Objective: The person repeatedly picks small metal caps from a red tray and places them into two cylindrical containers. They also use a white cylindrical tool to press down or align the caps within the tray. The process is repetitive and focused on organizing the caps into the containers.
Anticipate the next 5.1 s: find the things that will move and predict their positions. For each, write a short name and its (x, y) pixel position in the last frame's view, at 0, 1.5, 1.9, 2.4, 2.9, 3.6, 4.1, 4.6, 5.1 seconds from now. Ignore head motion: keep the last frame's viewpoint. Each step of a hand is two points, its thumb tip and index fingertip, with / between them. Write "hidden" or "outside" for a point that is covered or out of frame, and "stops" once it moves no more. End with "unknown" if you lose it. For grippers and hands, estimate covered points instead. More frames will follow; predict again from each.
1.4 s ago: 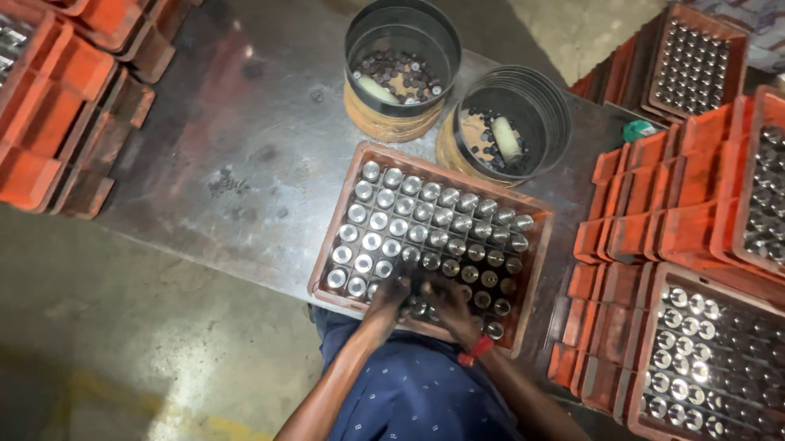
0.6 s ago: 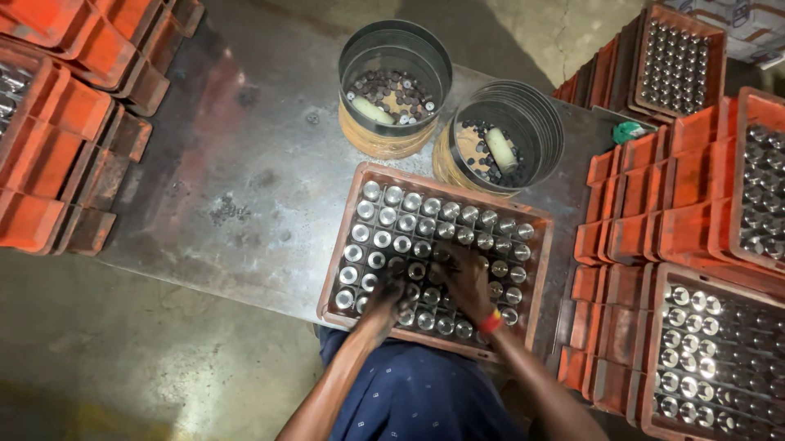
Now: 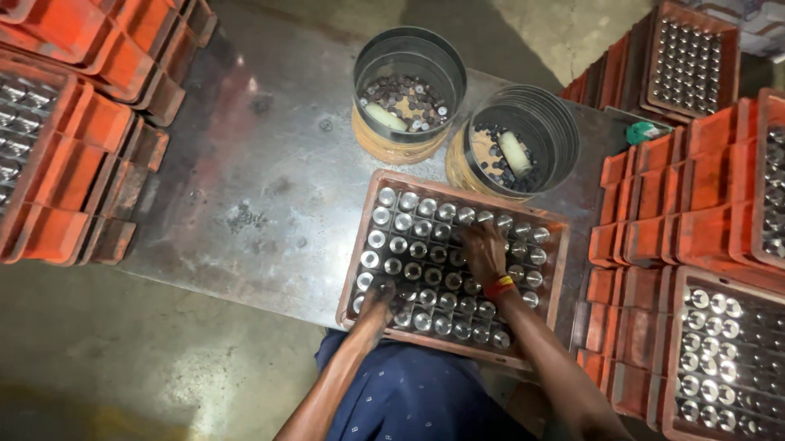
handful of small black caps: hidden hidden hidden hidden (533, 150) (441, 303) (417, 306) (427, 311) (420, 304)
left hand: (392, 284)/(398, 280) (375, 287)/(383, 287) (372, 278)/(379, 280) (360, 279)/(370, 277) (392, 278)/(399, 276) (435, 285)/(450, 278) (413, 286)/(424, 285) (427, 290)/(432, 289) (418, 284)/(430, 286)
right hand: (465, 244)/(459, 229) (493, 178)/(493, 174) (474, 202)/(468, 192) (476, 175)/(474, 178) (550, 125)/(534, 126) (432, 302)/(434, 295) (476, 286)/(476, 273) (464, 294)/(464, 278) (480, 272)/(473, 260)

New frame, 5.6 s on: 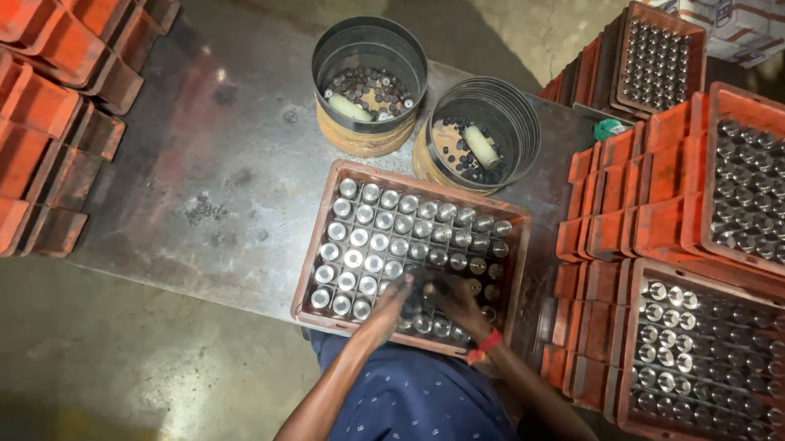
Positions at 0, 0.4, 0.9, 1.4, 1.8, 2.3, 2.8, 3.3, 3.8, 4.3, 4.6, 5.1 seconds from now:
handful of small black caps: (410, 298) (394, 294) (416, 283) (398, 289) (415, 294) (403, 307) (425, 309) (403, 306) (422, 301) (407, 299) (423, 287) (405, 295)
left hand: (408, 278)/(417, 277) (389, 275)/(401, 275) (413, 267)/(422, 262) (394, 269)/(408, 273) (413, 282)/(422, 272) (394, 288)/(404, 292) (429, 294)/(436, 287) (407, 287)/(413, 287) (423, 283)/(430, 282) (404, 276)/(418, 278) (427, 275)/(427, 262) (400, 276)/(411, 279)
right hand: (424, 287)/(423, 271) (450, 239)/(446, 233) (429, 263)/(426, 258) (454, 218)/(442, 203) (434, 279)/(433, 268) (455, 296)/(452, 281) (438, 306)/(436, 284) (456, 270)/(450, 260) (437, 290)/(435, 280) (459, 252)/(454, 237) (436, 277)/(436, 271) (463, 223)/(457, 212)

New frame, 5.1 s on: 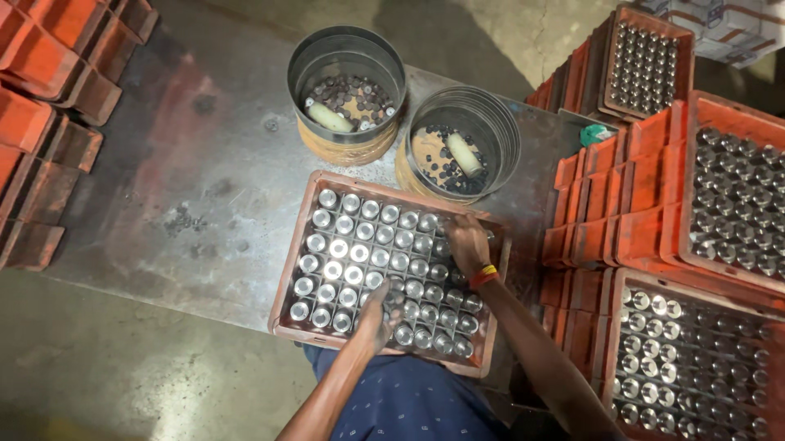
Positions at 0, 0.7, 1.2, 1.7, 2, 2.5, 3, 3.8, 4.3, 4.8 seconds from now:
handful of small black caps: (392, 303) (407, 309) (403, 304) (396, 307) (400, 317) (401, 317) (394, 315) (395, 322) hidden hidden
left hand: (387, 283)/(398, 287) (405, 287)/(413, 291) (398, 281)/(412, 282) (396, 290)/(402, 290) (399, 295)/(410, 292) (408, 308)/(414, 298) (395, 297)/(409, 301) (397, 306)/(404, 307) (365, 304)/(368, 301) (331, 287)/(335, 285)
right hand: (450, 230)/(444, 219) (463, 249)/(464, 242) (462, 245)/(463, 229) (467, 257)/(466, 251) (466, 253)/(460, 247) (459, 290)/(458, 283) (459, 278)/(457, 269) (456, 309)/(447, 294) (468, 266)/(466, 253) (432, 179)/(431, 176)

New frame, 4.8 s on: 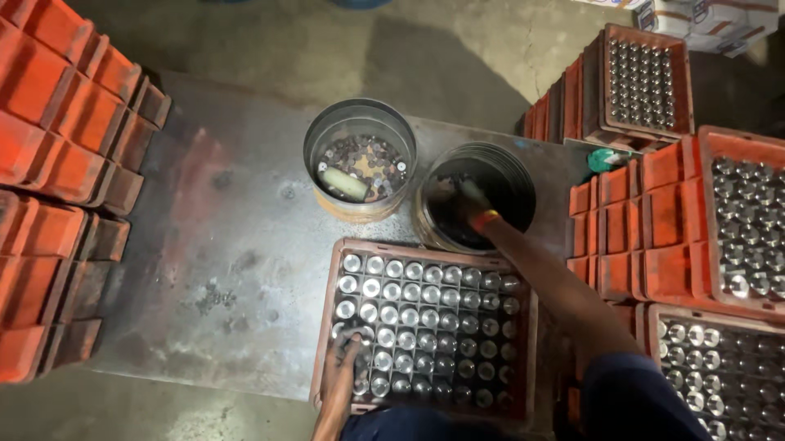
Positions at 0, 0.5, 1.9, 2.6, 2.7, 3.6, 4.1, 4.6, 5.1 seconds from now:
handful of small black caps: hidden (468, 209) (432, 358) (459, 369) (460, 368) (427, 362) (428, 361) (433, 366) (451, 354)
left hand: (358, 339)/(362, 335) (366, 334)/(372, 332) (425, 334)/(437, 339) (472, 355)/(477, 364) (469, 355)/(476, 360) (427, 338)/(441, 338) (425, 343)/(437, 338) (429, 343)/(436, 344) (453, 340)/(459, 335)
right hand: (445, 216)/(443, 212) (456, 213)/(455, 209) (509, 353)/(504, 335) (478, 352)/(473, 345) (475, 354)/(470, 345) (487, 385)/(475, 365) (509, 331)/(506, 322) (498, 307)/(496, 301) (468, 356)/(461, 333)

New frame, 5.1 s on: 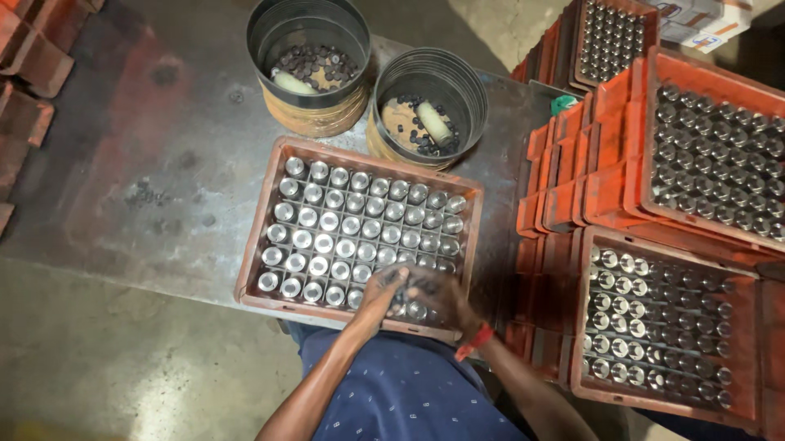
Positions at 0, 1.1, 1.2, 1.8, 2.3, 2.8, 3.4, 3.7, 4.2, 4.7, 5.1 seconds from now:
white cylindrical tool: (434, 124) (434, 124) (434, 124) (434, 124) (434, 124) (434, 124) (431, 129) (453, 121) (462, 271) (448, 329) (467, 291)
handful of small black caps: (399, 287) (368, 277) (367, 286) (352, 290) (364, 277) (436, 199) hidden hidden hidden hidden hidden
left hand: (402, 271)/(410, 270) (370, 271)/(379, 260) (371, 275)/(378, 265) (355, 269)/(368, 272) (360, 258)/(374, 260) (331, 241)/(329, 235) (287, 218)/(265, 220) (287, 216)/(267, 218) (278, 209)/(259, 213) (268, 203)/(251, 209) (266, 201)/(250, 207)
right hand: (415, 287)/(412, 267) (405, 270)/(406, 258) (383, 285)/(381, 275) (464, 212)/(464, 208) (430, 250)/(422, 243) (452, 183)/(435, 176) (425, 140)/(436, 109) (461, 124)/(463, 103) (467, 269)/(473, 247) (445, 334)/(450, 319) (455, 292)/(461, 282)

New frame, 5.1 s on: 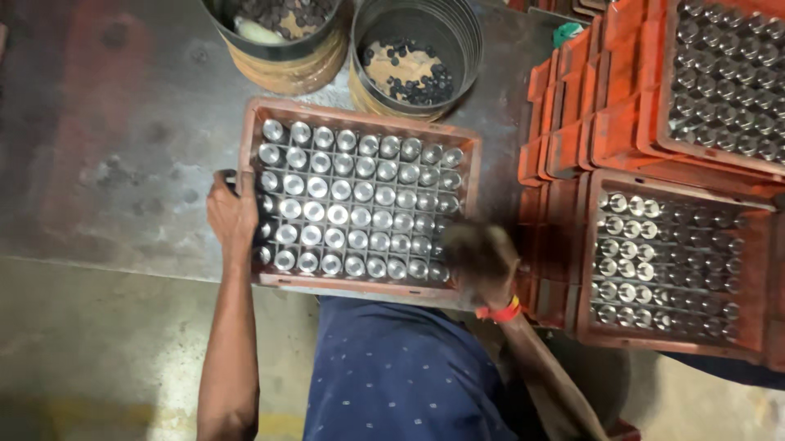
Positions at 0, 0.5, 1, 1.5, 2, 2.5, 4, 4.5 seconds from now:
white cylindrical tool: (469, 245) (465, 195) (478, 146) (458, 128) (430, 161) (446, 163) (422, 190) (445, 239)
left hand: (249, 168)/(233, 175) (251, 166)/(236, 174) (254, 168)/(238, 176) (256, 168)/(243, 175) (262, 164)/(246, 171) (262, 163)/(248, 171) (251, 164)/(234, 167) (252, 168)/(236, 170)
right hand: (456, 247)/(461, 237) (458, 194)/(465, 178) (468, 145)/(478, 132) (443, 132)/(451, 114) (421, 169)/(425, 158) (447, 163)/(461, 139) (418, 197)/(428, 175) (438, 253)/(449, 239)

